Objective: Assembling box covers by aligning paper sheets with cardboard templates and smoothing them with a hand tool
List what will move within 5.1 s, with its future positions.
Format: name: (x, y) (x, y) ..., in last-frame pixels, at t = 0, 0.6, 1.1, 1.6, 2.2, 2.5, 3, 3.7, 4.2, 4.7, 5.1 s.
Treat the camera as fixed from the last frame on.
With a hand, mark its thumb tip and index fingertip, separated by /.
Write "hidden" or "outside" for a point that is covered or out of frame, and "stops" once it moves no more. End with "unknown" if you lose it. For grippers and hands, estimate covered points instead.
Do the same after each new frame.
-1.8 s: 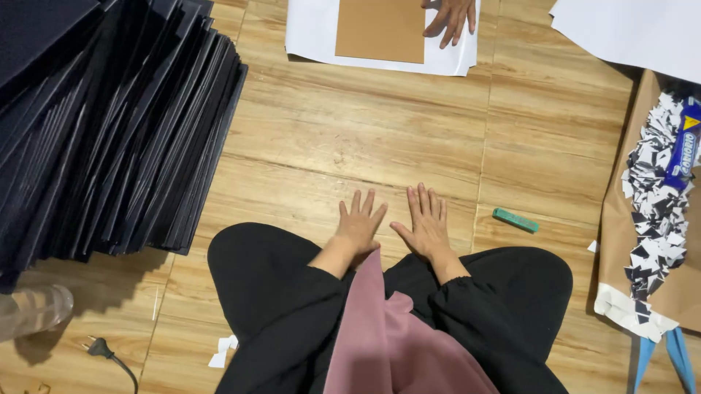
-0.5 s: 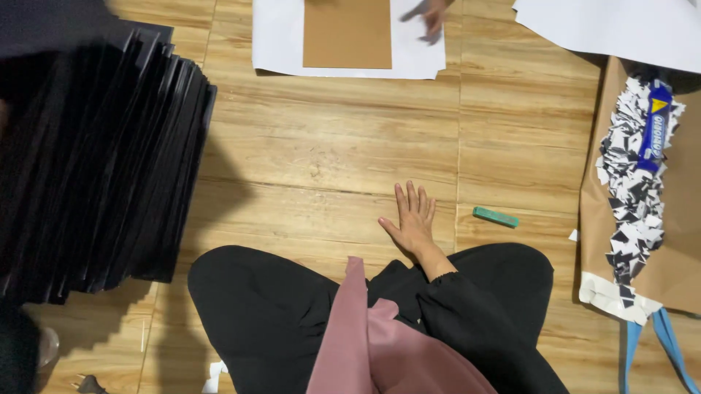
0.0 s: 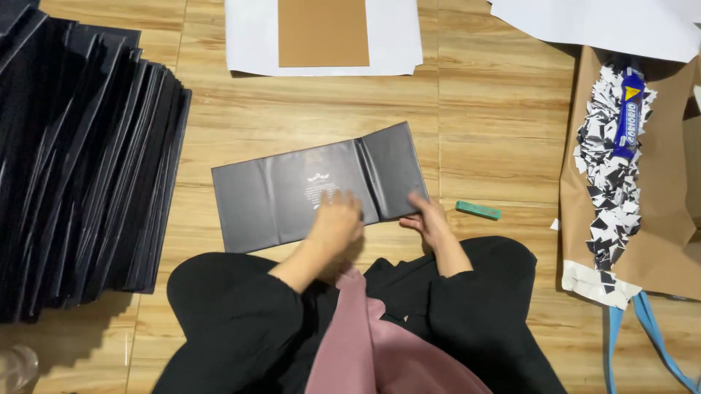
black-edged cardboard box cover: (320, 187) (348, 189) (329, 190) (329, 190) (329, 189) (329, 189) (328, 188) (328, 190) (328, 188) (341, 183) (352, 176)
green smoothing tool: (478, 210) (478, 210) (494, 213) (465, 193) (376, 138) (352, 139) (351, 121) (365, 177) (464, 207) (472, 201) (472, 201)
left hand: (357, 224)/(355, 201) (277, 200)/(253, 192) (317, 210)/(299, 176) (367, 221)/(352, 183) (368, 223)/(352, 183) (367, 222)/(348, 182) (366, 222)/(346, 181) (360, 228)/(345, 180) (257, 204)/(220, 210) (257, 194)/(246, 189) (251, 190)/(246, 183)
right hand: (412, 195)/(412, 192) (443, 204)/(452, 185) (445, 226)/(455, 201) (463, 208)/(469, 194) (389, 155)/(389, 152) (359, 162)/(363, 151) (357, 151)/(363, 140) (382, 198)/(390, 188) (461, 207)/(480, 192) (436, 199)/(441, 189) (452, 192)/(459, 186)

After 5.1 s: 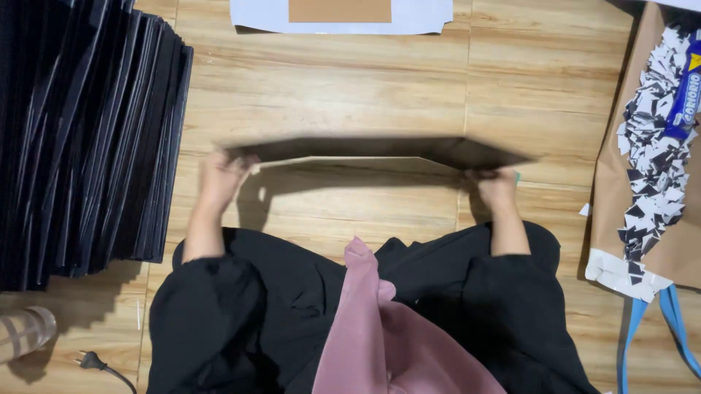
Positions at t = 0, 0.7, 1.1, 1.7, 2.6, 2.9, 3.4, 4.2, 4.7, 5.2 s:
black-edged cardboard box cover: (367, 148) (379, 91) (371, 149) (369, 151) (316, 149) stops
green smoothing tool: (517, 177) (517, 177) (501, 182) (457, 72) (373, 127) (363, 138) (358, 165) (354, 156) (353, 135) (349, 152)
left hand: (258, 161)/(252, 152) (257, 148)/(254, 146) (280, 168)/(265, 129) (350, 196)/(343, 155) (363, 205)/(335, 152) stops
right hand: (475, 168)/(483, 162) (498, 140)/(505, 133) (490, 186)/(527, 180) (464, 100)/(472, 85) (384, 152)/(385, 139) (382, 164)/(381, 153) (379, 182)/(384, 176) (382, 180)/(382, 169) (383, 167)/(387, 162) (378, 172)/(381, 166)

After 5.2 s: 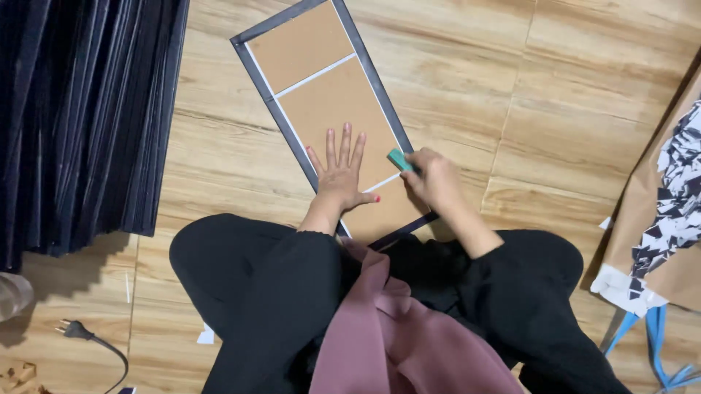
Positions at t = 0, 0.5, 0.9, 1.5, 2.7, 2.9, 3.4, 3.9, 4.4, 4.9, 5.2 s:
black-edged cardboard box cover: (334, 123) (333, 129) (339, 131) (339, 130) (331, 103) (341, 101) (336, 101) (337, 106) (337, 116) stops
green smoothing tool: (400, 161) (349, 61) (239, 55) (289, 52) (449, 150) (478, 128) (406, 187) (406, 210) (449, 163) (448, 121) (450, 113)
left hand: (379, 198)/(362, 134) (379, 200)/(357, 132) (378, 193)/(362, 139) (362, 194)/(361, 147) (359, 189)/(341, 170) (384, 186)/(382, 143) (375, 206)/(370, 136) (381, 213)/(371, 140) (445, 215)/(407, 153) (390, 179)/(380, 116) (389, 176)/(379, 116)
right hand: (405, 163)/(409, 156) (349, 65)/(362, 68) (254, 59)/(252, 52) (295, 69)/(295, 54) (451, 148)/(456, 143) (478, 125)/(485, 120) (406, 196)/(415, 185) (409, 201)/(415, 201) (449, 157)/(448, 163) (447, 132)/(456, 123) (449, 125)/(456, 118)

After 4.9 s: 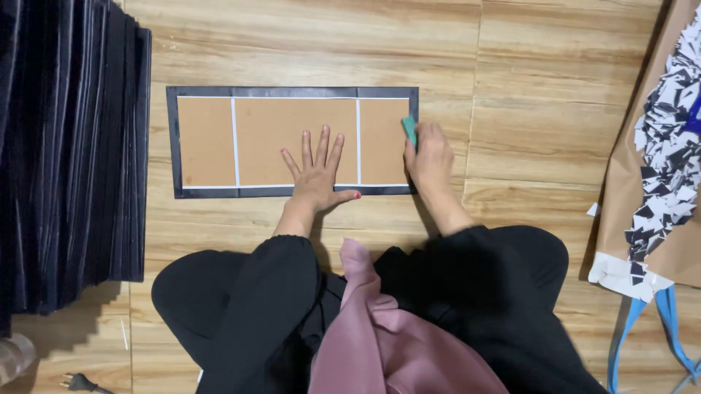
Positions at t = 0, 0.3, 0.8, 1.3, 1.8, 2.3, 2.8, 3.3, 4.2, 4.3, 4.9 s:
black-edged cardboard box cover: (296, 142) (295, 139) (295, 144) (290, 141) (292, 143) (295, 145) (301, 120) (316, 124) (326, 143) (340, 150) (345, 126)
green smoothing tool: (410, 130) (410, 123) (381, 197) (358, 191) (391, 169) (418, 188) (434, 83) (375, 137) (394, 171) (375, 201) (397, 199)
left hand: (360, 194)/(341, 135) (359, 192)/(341, 135) (350, 183)/(342, 136) (348, 173)/(338, 133) (339, 166)/(331, 131) (258, 154)/(230, 130) (339, 202)/(294, 196) (248, 155)/(226, 162) (289, 152)/(263, 145) (293, 148)/(277, 147) (309, 119)/(301, 97)
right hand: (411, 141)/(418, 131) (411, 134)/(417, 126) (380, 202)/(385, 192) (366, 197)/(371, 190) (391, 180)/(396, 172) (413, 177)/(407, 182) (421, 91)/(424, 90) (374, 143)/(374, 141) (384, 185)/(391, 175) (378, 198)/(387, 186) (399, 193)/(402, 182)

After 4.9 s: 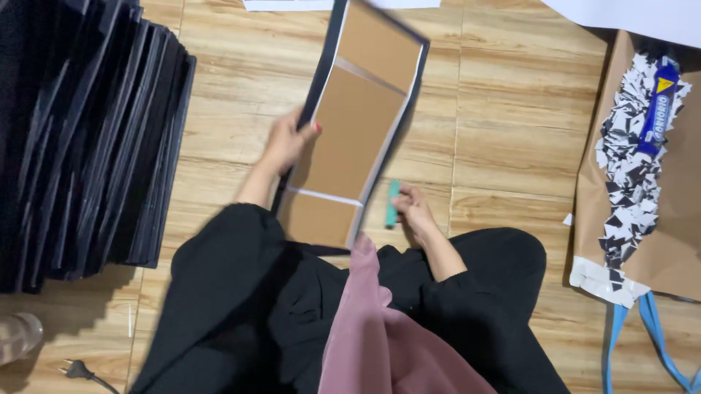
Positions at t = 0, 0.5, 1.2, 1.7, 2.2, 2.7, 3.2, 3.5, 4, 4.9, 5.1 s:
green smoothing tool: (392, 205) (424, 183) (561, 168) (409, 193) (404, 192) (395, 191) (390, 189) (380, 195) (389, 154) (371, 168) (374, 188)
cardboard box cover with white flaps: hidden (394, 23) (458, 149) (320, 113) (318, 130) (317, 135) (319, 128) (317, 127) (308, 133) (306, 137) (307, 140)
right hand: (394, 198)/(397, 191) (424, 177)/(427, 170) (533, 162)/(561, 181) (394, 194)/(406, 197) (385, 208)/(406, 199) (377, 213)/(404, 189) (381, 204)/(398, 179) (387, 201)/(384, 172) (389, 162)/(388, 149) (376, 179)/(375, 169) (383, 186)/(383, 179)

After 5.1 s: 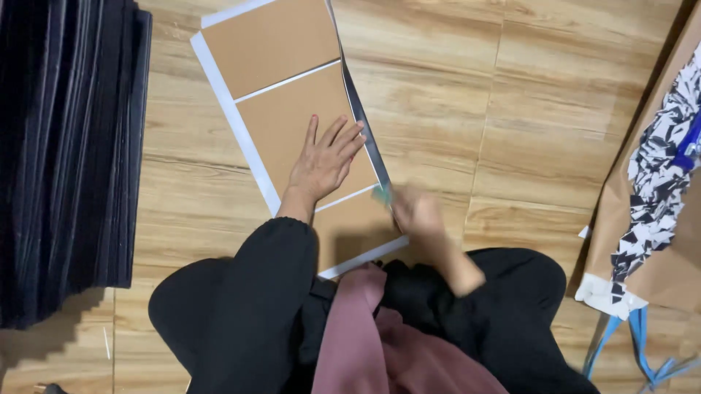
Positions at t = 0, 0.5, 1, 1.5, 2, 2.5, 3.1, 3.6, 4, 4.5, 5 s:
green smoothing tool: (382, 195) (397, 188) (408, 137) (351, 98) (365, 75) (359, 83) (343, 89) (323, 19) (316, 6) (325, 13) (370, 123)
left hand: (351, 156)/(364, 135) (349, 155)/(366, 129) (351, 152)/(366, 129) (349, 154)/(361, 132) (347, 113)/(363, 68) (344, 103)/(347, 42) (322, 72)/(338, 46) (319, 64)/(325, 52) (317, 66)/(326, 55) (318, 66)/(328, 50) (328, 65)/(333, 46)
right hand: (393, 194)/(394, 186) (397, 207)/(402, 196) (403, 154)/(413, 148) (353, 99)/(357, 85) (356, 75)/(359, 61) (352, 91)/(359, 75) (347, 103)/(350, 91) (327, 31)/(327, 21) (325, 15)/(327, 3) (333, 22)/(337, 16) (369, 134)/(372, 123)

